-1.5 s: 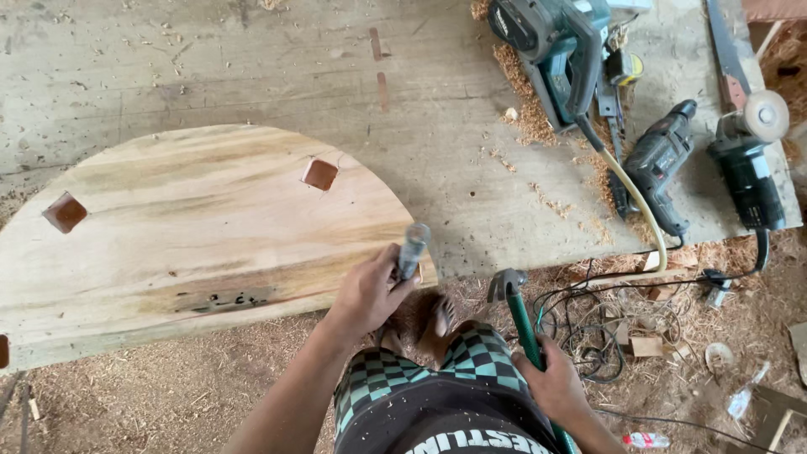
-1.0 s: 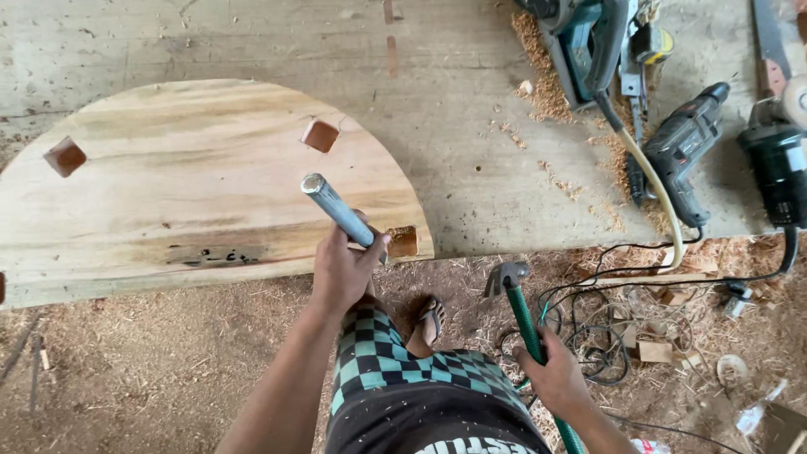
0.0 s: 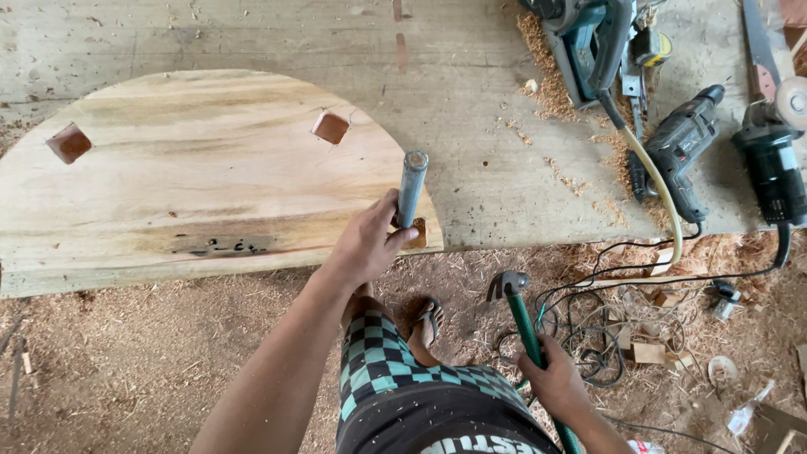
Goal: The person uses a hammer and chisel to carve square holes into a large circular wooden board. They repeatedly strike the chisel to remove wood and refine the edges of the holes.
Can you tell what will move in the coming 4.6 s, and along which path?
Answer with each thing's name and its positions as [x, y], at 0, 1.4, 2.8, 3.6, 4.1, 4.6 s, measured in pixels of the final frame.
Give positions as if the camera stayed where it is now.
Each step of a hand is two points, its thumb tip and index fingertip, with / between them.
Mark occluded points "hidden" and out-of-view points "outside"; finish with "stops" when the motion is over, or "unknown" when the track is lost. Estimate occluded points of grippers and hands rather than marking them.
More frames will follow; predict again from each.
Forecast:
metal chisel with blue-grey handle: [409, 199] [408, 204] hidden [393, 223] [393, 223] [385, 231]
claw hammer with green handle: [530, 343] [549, 202] [481, 231] [475, 211] [464, 239] [458, 250]
left hand: [415, 233]/[402, 203] [412, 235]/[403, 212] [397, 240]/[405, 201] [403, 242]/[399, 216] [403, 240]/[392, 231] [397, 244]/[392, 226]
right hand: [518, 355]/[532, 347] [554, 239]/[534, 218] [479, 266]/[472, 209] [472, 237]/[465, 184] [452, 258]/[450, 197] [446, 271]/[448, 201]

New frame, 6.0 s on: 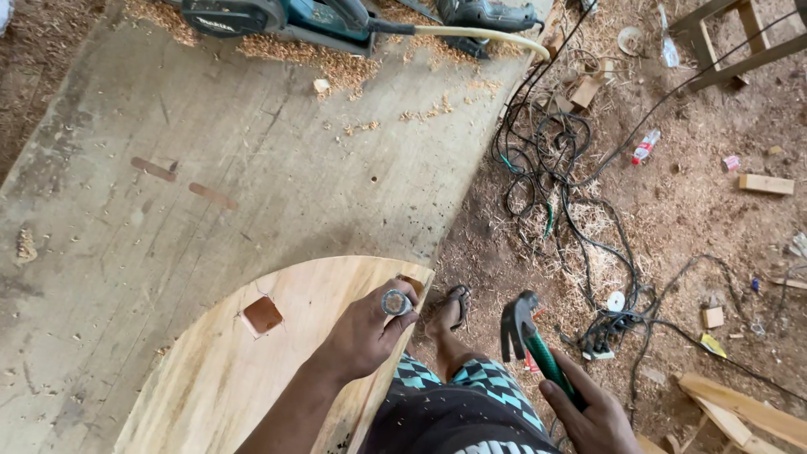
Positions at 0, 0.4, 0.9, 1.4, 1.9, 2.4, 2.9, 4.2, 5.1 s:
metal chisel with blue-grey handle: [397, 303] [396, 308] [388, 310] [381, 314] [378, 312] [385, 315] hidden hidden hidden
claw hammer with green handle: [550, 366] [536, 372] [534, 367] [526, 372] [520, 374] [532, 375] [483, 432] [466, 364] [437, 363]
left hand: [415, 315]/[409, 302] [411, 321]/[408, 303] [407, 318]/[404, 303] [404, 321]/[400, 306] [401, 320]/[398, 306] [401, 322]/[396, 310] [394, 335]/[404, 321] [388, 325]/[395, 305] [384, 319]/[399, 297]
right hand: [546, 385]/[559, 361] [530, 392]/[541, 361] [528, 387]/[538, 358] [521, 392]/[527, 351] [515, 394]/[519, 353] [525, 395]/[508, 364] outside/[478, 409] [485, 405]/[489, 388] [439, 398]/[440, 370]

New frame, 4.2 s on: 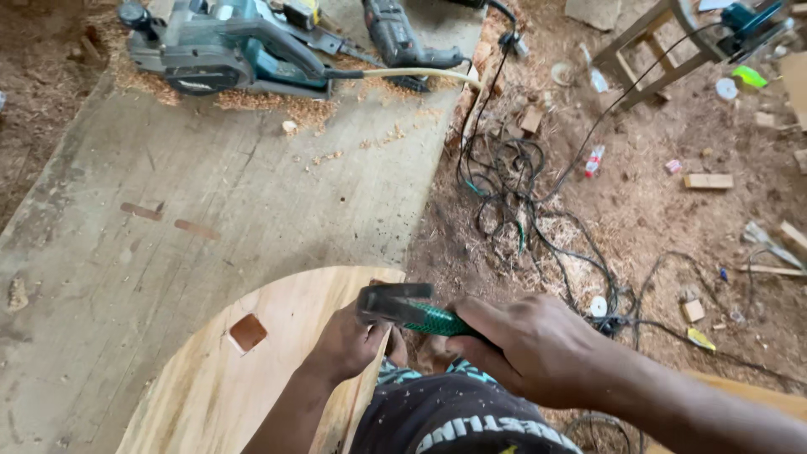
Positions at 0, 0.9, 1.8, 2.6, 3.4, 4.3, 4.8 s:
metal chisel with blue-grey handle: hidden hidden [382, 295] [377, 288] [366, 241] [389, 246] [409, 248]
claw hammer with green handle: [448, 323] [417, 310] [468, 306] [518, 340] [516, 339] [512, 340] [517, 356]
left hand: [386, 322]/[390, 303] [381, 317]/[392, 295] [389, 310]/[390, 296] [398, 287]/[390, 274] [396, 254]/[366, 240] [413, 264]/[385, 240] [407, 276]/[406, 256]
right hand: [467, 352]/[471, 343] [420, 335]/[421, 318] [468, 328]/[470, 328] [514, 351]/[516, 332] [509, 350]/[511, 342] [505, 351]/[510, 340] [512, 369]/[512, 353]

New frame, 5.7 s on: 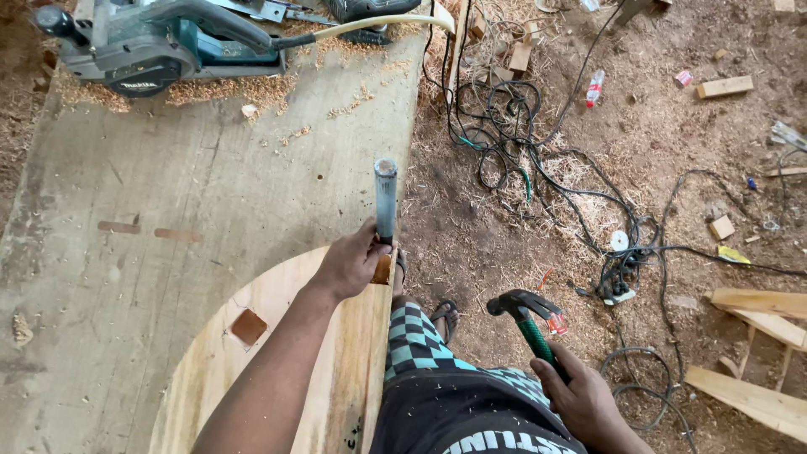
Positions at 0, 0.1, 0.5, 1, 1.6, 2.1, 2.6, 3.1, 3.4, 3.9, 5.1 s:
metal chisel with blue-grey handle: [385, 209] [386, 209] [391, 215] [390, 233] [389, 233] [388, 238] hidden hidden hidden hidden [338, 310]
claw hammer with green handle: [543, 352] [538, 351] [526, 351] [470, 281] [467, 272] [479, 306] [465, 301] [444, 282] [443, 274] [443, 279] [522, 325]
left hand: [385, 248]/[384, 226] [385, 247]/[384, 225] [385, 247]/[384, 232] [386, 250]/[384, 237] [383, 247]/[385, 233] [384, 247]/[386, 236] [385, 247]/[392, 244] [385, 249]/[392, 237] [388, 249]/[391, 247] [383, 247]/[384, 241] [363, 287]/[363, 274]
right hand: [533, 362]/[540, 353] [526, 362]/[534, 356] [509, 354]/[516, 349] [464, 312]/[467, 266] [448, 302]/[457, 274] [451, 335]/[450, 274] [415, 330]/[405, 288] [438, 317]/[436, 274] [424, 302]/[430, 265] [423, 307]/[425, 265] [505, 326]/[509, 341]

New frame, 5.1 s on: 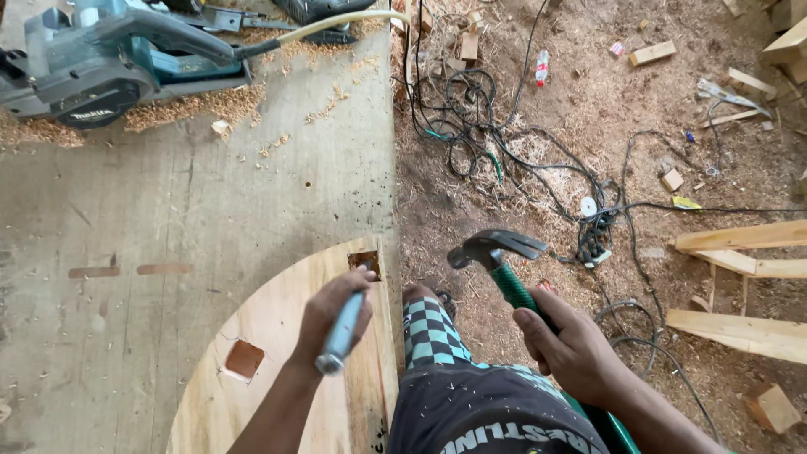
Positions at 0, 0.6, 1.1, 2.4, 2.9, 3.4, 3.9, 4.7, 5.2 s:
metal chisel with blue-grey handle: [345, 324] [353, 257] [362, 259] [246, 270] [265, 289] [474, 291] [487, 293] [483, 308] [427, 317]
claw hammer with green handle: [530, 309] [524, 323] [520, 324] [485, 280] [357, 183] [369, 185] stops
left hand: [367, 297]/[366, 283] [380, 263]/[382, 256] [381, 265]/[382, 256] [284, 260]/[277, 257] [293, 291]/[292, 302] [493, 294]/[466, 275] [483, 287]/[466, 270] [472, 296]/[457, 285] [461, 291]/[453, 291]
right hand: [520, 313]/[524, 327] [515, 327]/[513, 331] [511, 329]/[505, 319] [490, 304]/[491, 270] [363, 199]/[348, 173] [494, 298]/[491, 276] [511, 299]/[489, 272] [516, 306]/[504, 293] [528, 309]/[522, 295]

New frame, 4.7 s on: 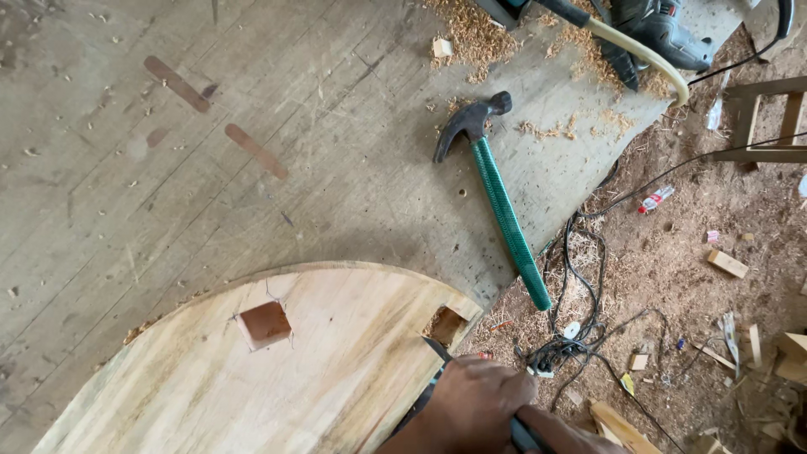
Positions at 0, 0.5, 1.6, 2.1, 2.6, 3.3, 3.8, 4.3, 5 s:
metal chisel with blue-grey handle: [507, 419] [439, 365] [521, 434] [517, 433] [515, 435] [521, 409] [502, 404] stops
left hand: [523, 421]/[517, 398] [525, 419]/[512, 405] [530, 445]/[523, 405] [532, 437]/[518, 404] [526, 442]/[514, 402] [523, 419]/[507, 388] [519, 402]/[506, 382] [517, 391]/[506, 377] [523, 400]/[501, 377]
right hand: [530, 434]/[518, 401] [539, 449]/[531, 417] outside/[540, 419] outside/[534, 417] [529, 453]/[533, 421] [538, 435]/[524, 398] [524, 439]/[510, 390] stops

